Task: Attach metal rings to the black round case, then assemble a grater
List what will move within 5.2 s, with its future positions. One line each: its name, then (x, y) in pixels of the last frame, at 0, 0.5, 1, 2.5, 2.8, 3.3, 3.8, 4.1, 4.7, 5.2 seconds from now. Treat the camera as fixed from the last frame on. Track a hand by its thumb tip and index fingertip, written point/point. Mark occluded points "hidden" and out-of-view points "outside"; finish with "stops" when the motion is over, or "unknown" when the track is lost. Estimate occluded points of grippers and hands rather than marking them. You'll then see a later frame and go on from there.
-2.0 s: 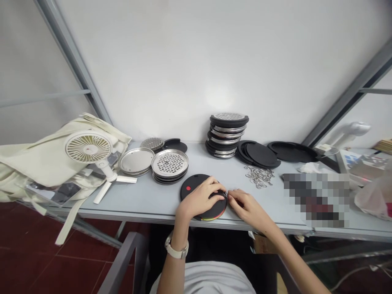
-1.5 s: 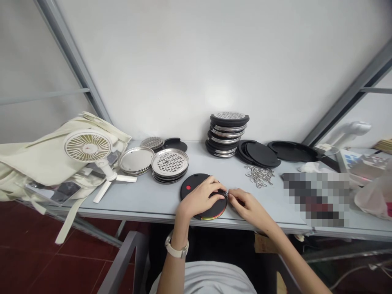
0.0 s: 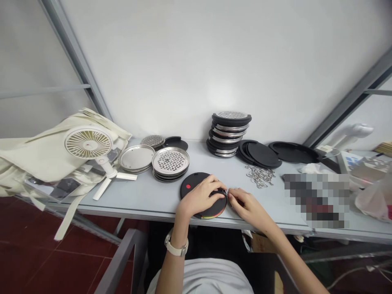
right hand: (228, 195)/(232, 206) (229, 194)/(235, 205) (227, 193)/(229, 204) (229, 196)/(233, 206) (230, 194)/(236, 206) (227, 193)/(227, 202) (228, 191)/(227, 202) (226, 189)/(226, 202) (226, 193)/(231, 207) (225, 190)/(224, 201)

